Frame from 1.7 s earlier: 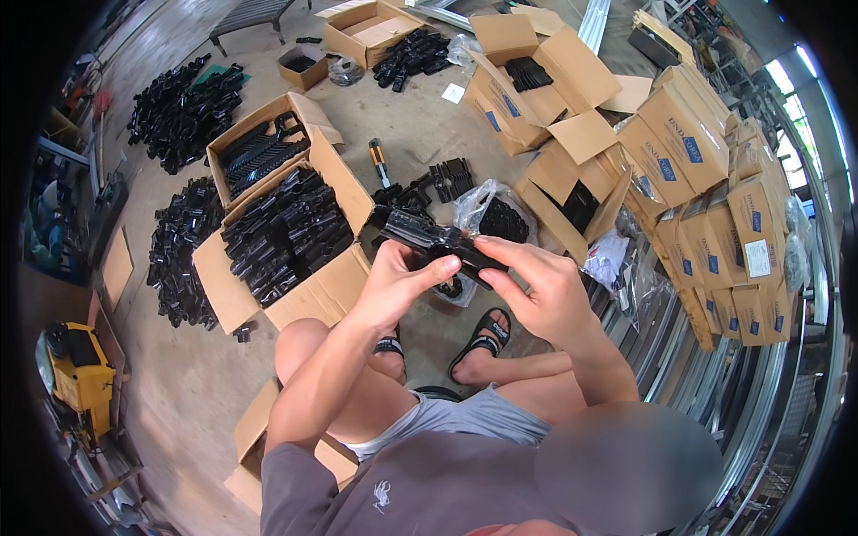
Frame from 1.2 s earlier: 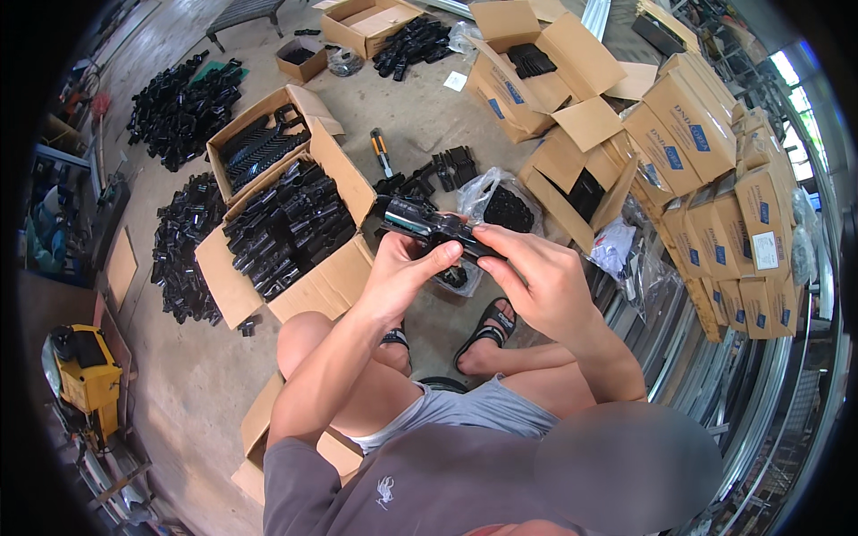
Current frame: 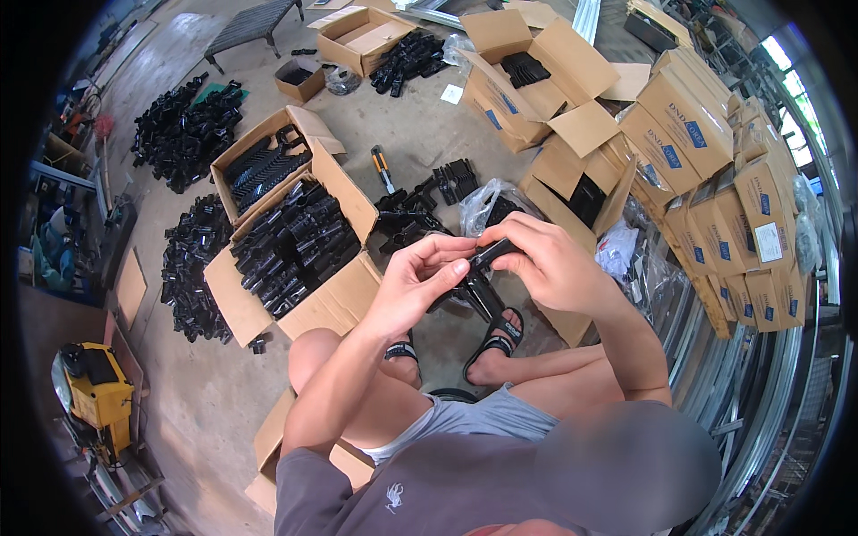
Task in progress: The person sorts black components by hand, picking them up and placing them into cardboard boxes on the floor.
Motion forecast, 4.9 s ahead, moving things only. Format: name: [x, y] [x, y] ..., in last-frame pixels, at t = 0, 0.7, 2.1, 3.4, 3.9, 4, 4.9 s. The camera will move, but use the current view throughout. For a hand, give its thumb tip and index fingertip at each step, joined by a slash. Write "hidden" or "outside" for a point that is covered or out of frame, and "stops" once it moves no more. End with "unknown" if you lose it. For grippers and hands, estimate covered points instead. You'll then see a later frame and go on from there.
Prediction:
black metal pipe joint assembly: [480, 275] [416, 241] [443, 250] [448, 257] [451, 259] stops
left hand: [465, 261]/[473, 241] [398, 211]/[408, 216] [431, 250]/[425, 245] [450, 264]/[438, 252] [458, 266]/[447, 250] stops
right hand: [500, 264]/[490, 241] [467, 257]/[474, 262] [493, 259]/[490, 246] [465, 260]/[471, 254] [472, 263]/[469, 254] stops

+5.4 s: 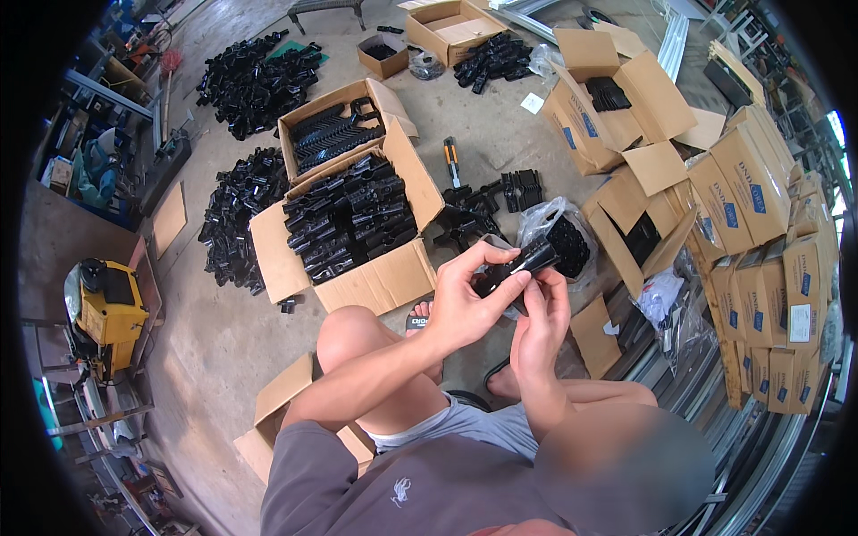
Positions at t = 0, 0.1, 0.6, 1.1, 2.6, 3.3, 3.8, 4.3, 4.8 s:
black metal pipe joint assembly: [516, 267] [515, 265] [504, 263] [500, 255] hidden hidden hidden hidden hidden
black metal pipe joint clamp: hidden hidden hidden hidden hidden [502, 197] [497, 196] [496, 183] [515, 302]
left hand: [520, 277]/[513, 259] [518, 274]/[509, 256] [510, 274]/[504, 258] [500, 271]/[498, 237] [511, 208]/[491, 202] [514, 210]/[504, 214] [507, 203]/[503, 212] [503, 187]/[504, 199] [510, 312]/[515, 309]
right hand: [539, 279]/[531, 268] [533, 275]/[524, 265] [527, 274]/[512, 268] [515, 281]/[498, 276] [459, 355]/[457, 349] [475, 348]/[470, 344] [474, 348]/[469, 344] [466, 346]/[462, 343] [539, 298]/[509, 290]

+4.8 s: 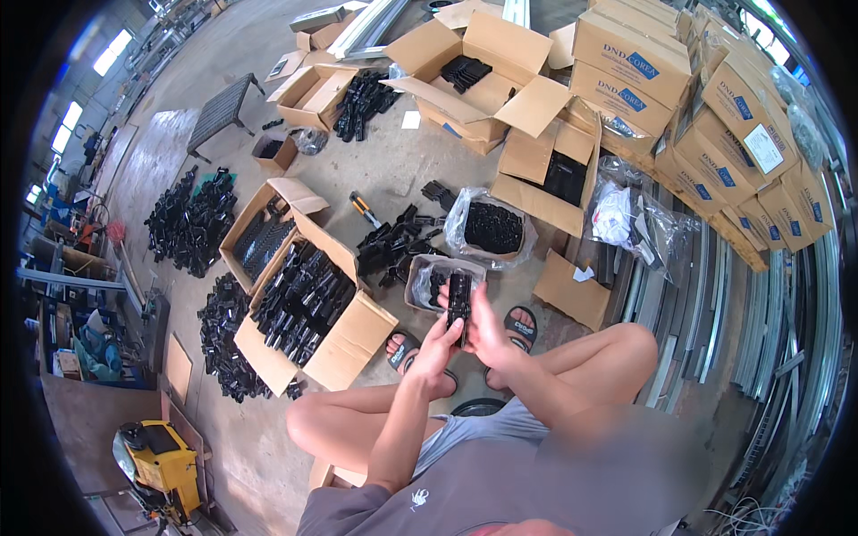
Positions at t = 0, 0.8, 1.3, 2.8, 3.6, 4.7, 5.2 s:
black metal pipe joint clamp: [459, 303] [453, 320] [455, 323] [453, 327] [458, 343] stops
left hand: [453, 314]/[462, 309] [444, 340]/[448, 330] [450, 339]/[444, 323] [460, 359]/[443, 317] [463, 365]/[456, 329] [451, 362]/[443, 327] [456, 364]/[442, 326]
right hand: [479, 288]/[454, 294] [444, 322]/[448, 324] [461, 308]/[465, 300] [463, 298]/[462, 301] [521, 222]/[522, 217] [452, 332]/[458, 327] [456, 334]/[465, 329]

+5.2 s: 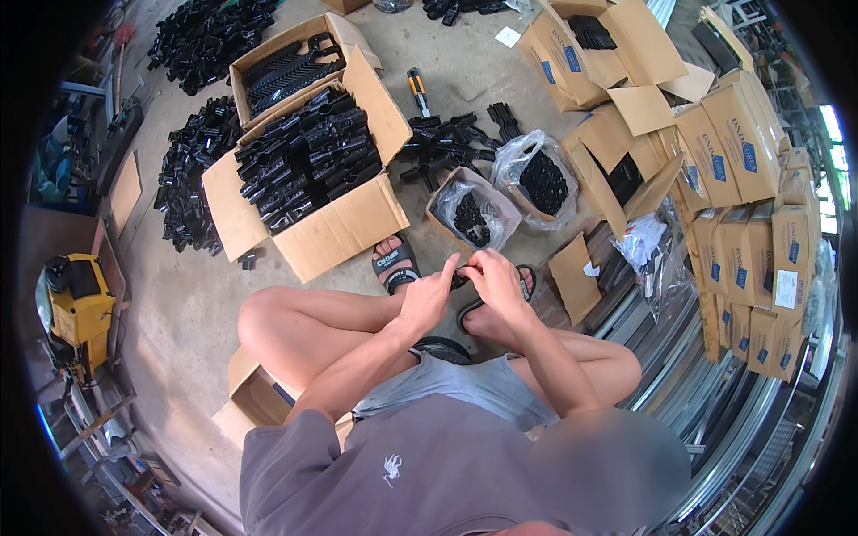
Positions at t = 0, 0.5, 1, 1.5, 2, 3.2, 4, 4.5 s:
black metal pipe joint clamp: [459, 279] [462, 266] [458, 269] [459, 271] [460, 249] [443, 237] [456, 256] [457, 256]
left hand: [447, 298]/[454, 254] [458, 296]/[452, 252] [446, 293]/[450, 248] [451, 295]/[456, 254] [458, 273]/[453, 239] [442, 256]/[436, 225] [452, 280]/[447, 244] [454, 282]/[448, 242]
right hand: [465, 269]/[475, 267] [479, 251]/[483, 247] [476, 260]/[477, 256] [472, 267]/[472, 260] [482, 230]/[481, 227] [459, 238]/[460, 234] [483, 258]/[483, 251] [476, 253]/[481, 249]

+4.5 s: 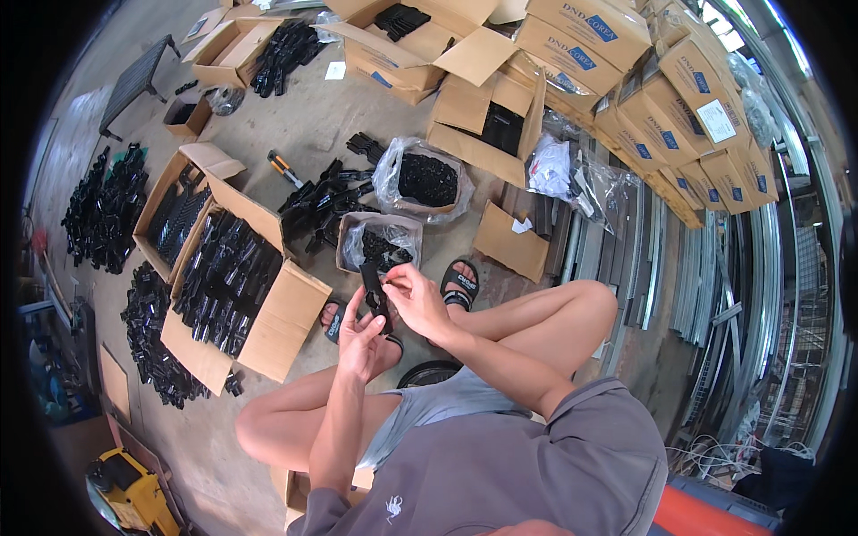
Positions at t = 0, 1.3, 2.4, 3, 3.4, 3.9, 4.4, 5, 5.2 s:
right hand: [389, 283]/[393, 276] [393, 284]/[391, 277] [392, 286]/[396, 280] [394, 286]/[398, 280] [395, 280]/[399, 282] [436, 205]/[438, 209] [442, 197]/[443, 194] [383, 297]/[380, 293] [386, 306]/[384, 302]

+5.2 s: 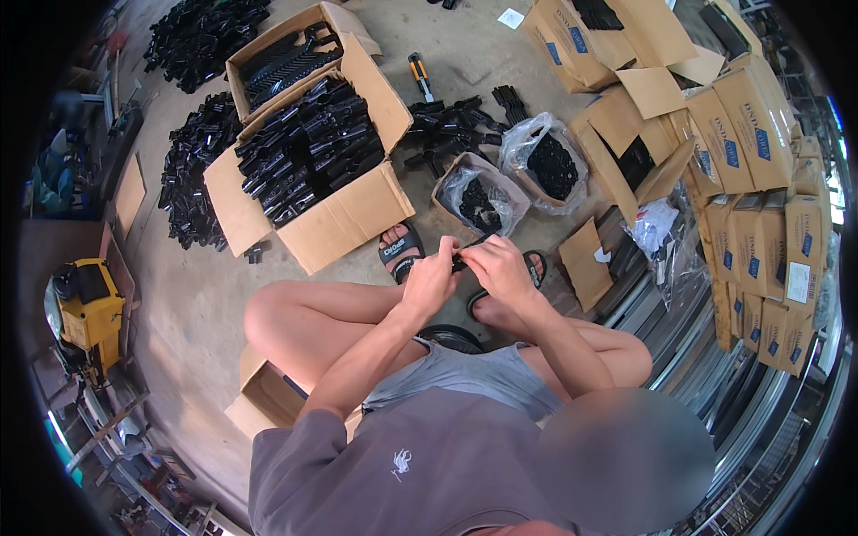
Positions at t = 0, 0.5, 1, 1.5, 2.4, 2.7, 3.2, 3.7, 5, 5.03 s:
black metal pipe joint clamp: [464, 253] [467, 254] [469, 254] [473, 242] [482, 248] [482, 249] [479, 246] [482, 241] [439, 213] [435, 212]
left hand: [459, 274]/[452, 245] [459, 275]/[450, 249] [460, 275]/[451, 253] [467, 267]/[458, 250] [468, 275]/[460, 260] [468, 276]/[458, 260] [467, 275]/[459, 258] [474, 277]/[467, 255] [431, 233]/[427, 226] [429, 232]/[426, 225]
right hand: [467, 260]/[467, 255] [464, 268]/[463, 261] [470, 266]/[468, 259] [494, 237]/[496, 230] [488, 262]/[484, 241] [486, 265]/[483, 242] [484, 256]/[480, 242] [485, 244]/[482, 239] [487, 211]/[486, 212] [486, 210]/[486, 209]

